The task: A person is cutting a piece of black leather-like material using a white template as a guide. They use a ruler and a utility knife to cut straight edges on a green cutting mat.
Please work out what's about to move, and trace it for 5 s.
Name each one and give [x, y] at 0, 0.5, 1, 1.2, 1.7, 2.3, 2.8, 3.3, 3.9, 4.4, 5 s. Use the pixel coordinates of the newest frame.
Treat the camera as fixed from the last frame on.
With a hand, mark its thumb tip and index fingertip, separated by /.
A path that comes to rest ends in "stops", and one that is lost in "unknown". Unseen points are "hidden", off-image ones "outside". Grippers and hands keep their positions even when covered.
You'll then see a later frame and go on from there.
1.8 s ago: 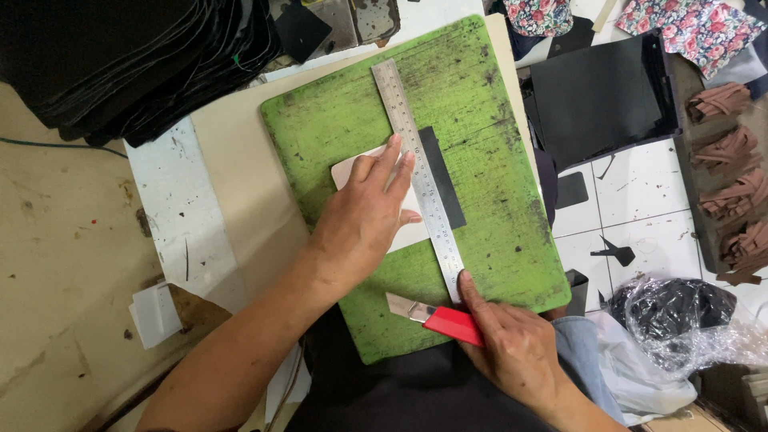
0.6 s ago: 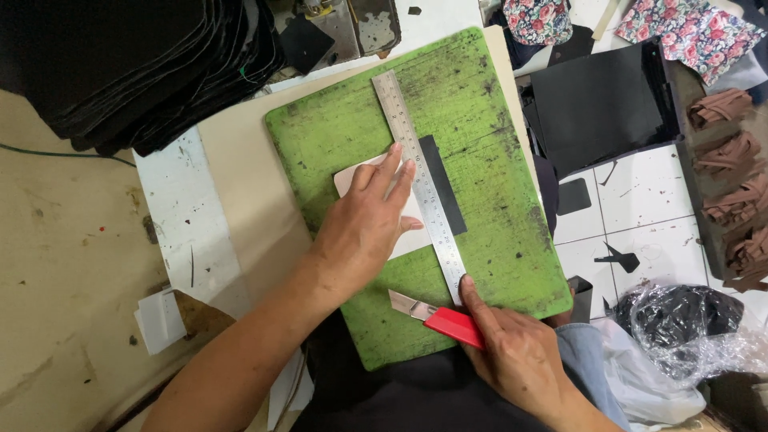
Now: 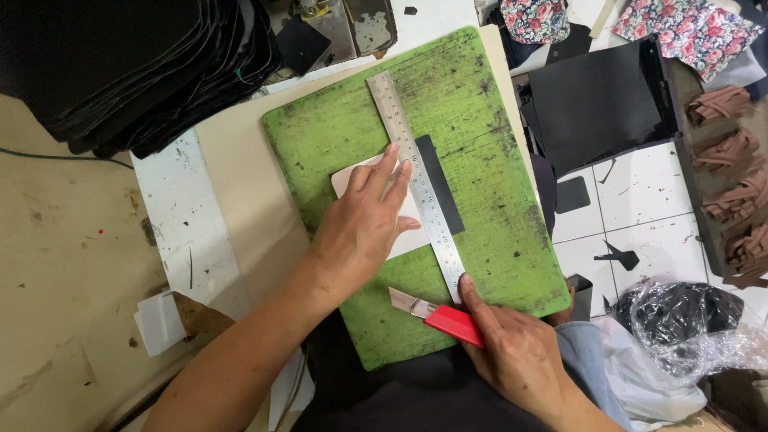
red utility knife: [449, 320] [449, 322] [449, 323] [447, 324] [449, 323] [449, 320] [453, 195] [429, 179] [477, 285] [434, 172] [480, 281]
left hand: [417, 226]/[404, 163] [417, 226]/[406, 163] [416, 224]/[404, 162] [415, 225]/[403, 163] [416, 225]/[405, 163] [434, 233]/[402, 163] [438, 232]/[406, 164] [414, 221]/[403, 174] [441, 235]/[409, 167] [416, 225]/[413, 172] [447, 235]/[413, 167]
right hand: [461, 332]/[468, 278] [459, 331]/[466, 278] [460, 331]/[466, 278] [460, 332]/[465, 279] [460, 330]/[466, 279] [466, 331]/[465, 278] [466, 253]/[468, 189] [442, 231]/[431, 165] [514, 360]/[489, 287] [445, 220]/[440, 155] [511, 359]/[493, 283]

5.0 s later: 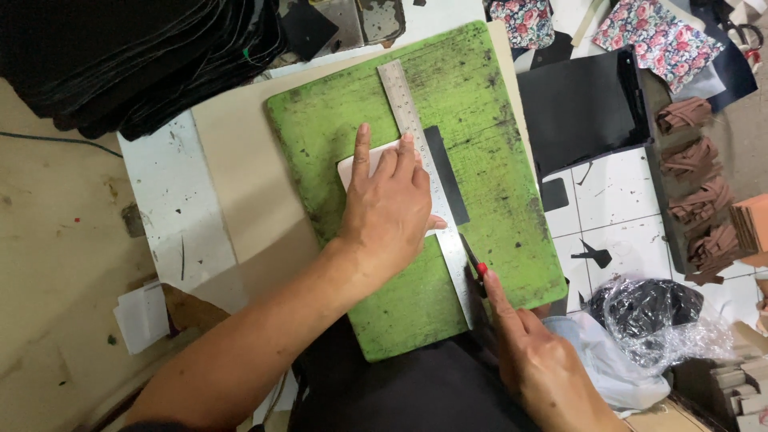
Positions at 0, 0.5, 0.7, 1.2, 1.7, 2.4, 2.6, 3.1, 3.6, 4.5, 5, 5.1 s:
steel ruler: [433, 198] [431, 196] [430, 194] [432, 193] [432, 192] [432, 189] [431, 189] [430, 191] [431, 183] outside outside outside
red utility knife: [479, 274] [443, 157] [440, 167] [519, 244] [473, 143] [629, 134] [543, 161] [643, 221] [481, 270] outside outside outside
narrow black leather strip: [446, 175] [446, 175] [446, 175] [446, 175] [435, 164] [567, 178] hidden hidden hidden hidden hidden hidden
left hand: [448, 228]/[416, 160] [437, 215]/[416, 158] [431, 214]/[415, 156] [441, 220]/[414, 161] [436, 217]/[413, 156] [438, 214]/[408, 141] [437, 214]/[406, 140] [435, 219]/[403, 148] [436, 219]/[403, 166] [415, 204]/[399, 177] [387, 172]/[382, 152] [368, 146]/[361, 114]
right hand: [508, 350]/[492, 275] [437, 214]/[450, 139] [446, 222]/[444, 153] [511, 291]/[508, 244] [451, 195]/[462, 172] [569, 160]/[586, 154] [515, 191]/[529, 182] [573, 233]/[594, 236] [452, 298]/[485, 273] outside outside/[437, 1] [457, 12]/[458, 16]

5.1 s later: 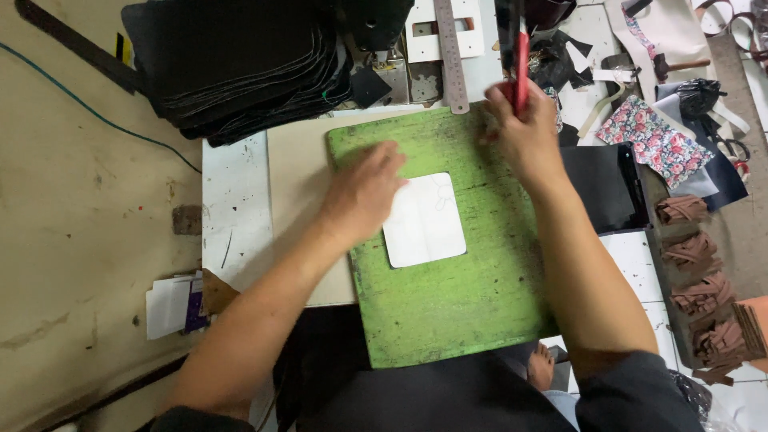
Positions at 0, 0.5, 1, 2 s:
steel ruler: [450, 46] [450, 46] [468, 20] [469, 21]
red utility knife: [520, 66] [616, 334] [622, 334] [653, 330]
green cutting mat: [438, 234] [454, 240] [456, 246] [474, 233]
left hand: [405, 184]/[402, 159] [391, 163]/[386, 127] [499, 126]/[481, 86] [396, 139]/[393, 121]
right hand: [490, 94]/[490, 97] [565, 326]/[581, 338] [576, 329]/[588, 339] [602, 317]/[613, 329]

